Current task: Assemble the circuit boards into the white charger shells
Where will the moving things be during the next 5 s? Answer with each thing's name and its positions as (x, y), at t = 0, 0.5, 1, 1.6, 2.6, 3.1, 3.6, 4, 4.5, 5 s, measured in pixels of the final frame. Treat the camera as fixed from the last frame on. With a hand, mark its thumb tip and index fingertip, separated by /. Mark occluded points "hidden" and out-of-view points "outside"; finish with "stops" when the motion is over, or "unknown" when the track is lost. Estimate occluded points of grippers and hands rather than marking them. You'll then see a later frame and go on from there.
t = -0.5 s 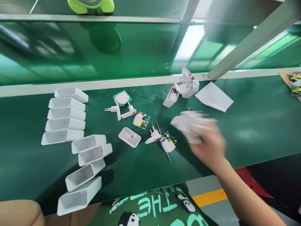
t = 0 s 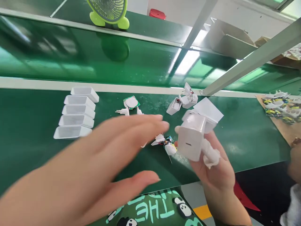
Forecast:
white charger with plug cap: (191, 136) hidden hidden hidden hidden hidden (151, 72) (120, 65) stops
white charger shell: (85, 94) (85, 94) (85, 94) (85, 94) (85, 94) (85, 94) (85, 94) (89, 97) (97, 87) (125, 108)
circuit board with plug cap: (131, 102) (131, 102) (131, 102) (131, 102) (131, 102) (131, 102) (131, 102) (131, 102) (130, 106) (200, 107)
left hand: (145, 178)/(167, 131) (147, 168)/(170, 130) (145, 160)/(158, 133) (133, 149)/(140, 124) (134, 151)/(142, 122) (128, 148)/(137, 108) (82, 98)/(74, 98) (93, 99)/(89, 96) (100, 97)/(87, 68) (132, 114)/(114, 112)
right hand: (199, 140)/(191, 126) (178, 138)/(165, 129) (167, 151)/(161, 148) (169, 146)/(163, 143) (166, 143)/(163, 150) unknown

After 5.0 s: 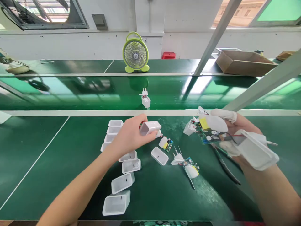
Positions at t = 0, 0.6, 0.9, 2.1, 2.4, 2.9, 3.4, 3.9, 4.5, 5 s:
white charger shell: (150, 128) (190, 139) (200, 148) (202, 159) (201, 159) (201, 160) (211, 168) (217, 157) (217, 155) (212, 156)
circuit board with plug cap: (212, 128) (245, 140) (229, 149) (219, 165) (217, 164) (217, 164) (217, 178) (214, 158) (211, 155) (206, 155)
left hand: (156, 133)/(144, 132) (195, 155)/(192, 141) (204, 160)/(207, 140) (203, 168)/(214, 148) (202, 168)/(212, 148) (203, 169)/(213, 149) (216, 185)/(225, 146) (221, 166)/(220, 141) (214, 156)/(207, 150) (200, 155)/(205, 145)
right hand: (219, 144)/(213, 114) (258, 152)/(250, 128) (241, 163)/(240, 134) (229, 180)/(241, 148) (227, 181)/(234, 148) (224, 179)/(232, 147) (227, 178)/(224, 171) (219, 162)/(219, 153) (224, 165)/(221, 168) (220, 167)/(215, 166)

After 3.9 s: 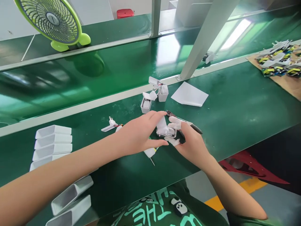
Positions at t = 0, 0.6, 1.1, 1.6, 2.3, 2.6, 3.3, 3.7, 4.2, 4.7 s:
circuit board with plug cap: (168, 132) (166, 129) (164, 131) (166, 131) (168, 132) (166, 132) (167, 131) (169, 131) (166, 129) (162, 129)
left hand: (166, 142)/(167, 115) (160, 134)/(157, 129) (149, 137)/(155, 123) (149, 131)/(150, 133) (160, 137)/(159, 135) (166, 131)/(158, 124) (161, 126)/(172, 115) (158, 135)/(169, 133) (161, 142)/(167, 140) (144, 118)/(144, 121)
right hand: (171, 135)/(170, 127) (174, 137)/(170, 141) (173, 138)/(168, 139) (171, 138)/(168, 130) (172, 138)/(172, 137) (172, 138)/(171, 134) (173, 138)/(172, 136) (172, 138)/(169, 132) (172, 139)/(168, 133) (174, 142)/(169, 144)

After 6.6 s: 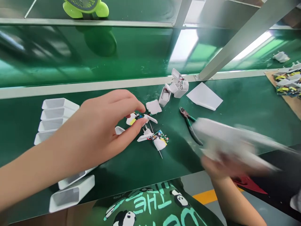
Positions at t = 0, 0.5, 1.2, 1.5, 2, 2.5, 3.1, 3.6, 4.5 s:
white charger shell: (216, 137) (181, 136) (172, 142) (175, 143) (172, 139) (144, 85) (104, 70) stops
circuit board with plug cap: (178, 123) (180, 118) (172, 142) (174, 142) (171, 138) (136, 82) (99, 68) stops
white charger shell: (119, 131) (119, 131) (119, 131) (119, 131) (119, 131) (119, 131) (119, 131) (128, 139) (136, 142)
circuit board with plug cap: (153, 107) (153, 107) (153, 107) (153, 107) (153, 107) (153, 107) (153, 107) (174, 122) (171, 139)
left hand: (143, 123)/(143, 119) (171, 162)/(180, 117) (161, 152)/(168, 128) (164, 149)/(165, 132) (168, 144)/(167, 128) (135, 82)/(126, 73) (112, 89)/(102, 80) (129, 145)/(120, 137) (134, 156)/(139, 133)
right hand: (187, 141)/(188, 140) (193, 138)/(179, 121) (177, 151)/(177, 133) (179, 153)/(174, 148) (180, 148)/(172, 149) (185, 148)/(217, 120) (170, 133)/(164, 126) (187, 127)/(194, 137) (186, 140)/(173, 138)

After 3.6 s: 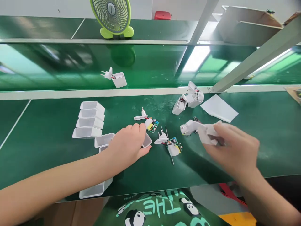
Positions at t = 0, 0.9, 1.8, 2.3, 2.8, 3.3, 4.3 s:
white charger shell: (146, 140) (159, 142) (144, 151) (152, 151) (161, 152) (168, 153) (167, 155)
circuit board with plug cap: (193, 128) (187, 144) (220, 141) (216, 141) (213, 160) (193, 154) (187, 155)
left hand: (147, 145)/(139, 137) (156, 154)/(163, 134) (121, 151)/(155, 145) (148, 150)/(147, 136) (157, 162)/(165, 140) (167, 161)/(174, 138) (168, 160)/(174, 140)
right hand: (205, 134)/(213, 143) (202, 147)/(189, 144) (219, 147)/(223, 125) (217, 148)/(215, 127) (225, 177)/(202, 136) (193, 174)/(201, 137) (189, 173)/(197, 138)

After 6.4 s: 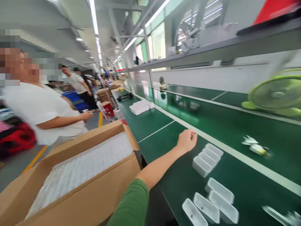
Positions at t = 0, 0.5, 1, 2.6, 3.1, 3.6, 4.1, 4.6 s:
circuit board with plug cap: (259, 149) (238, 132) (254, 146) hidden hidden hidden hidden hidden
white charger shell: (220, 190) (220, 190) (220, 190) (215, 188) (226, 172) stops
white charger shell: (223, 206) (223, 206) (223, 206) (218, 203) (234, 189) stops
white charger shell: (206, 208) (206, 208) (206, 208) (206, 205) (219, 192) (215, 180) stops
white charger shell: (194, 213) (194, 213) (194, 213) (198, 212) (209, 196) (204, 181) (207, 181) (207, 181)
left hand: (197, 135)/(194, 134) (193, 132)/(190, 130) (191, 132)/(191, 129) outside/(200, 190) outside/(212, 179) (219, 196)/(207, 163) (214, 191)/(204, 169) outside

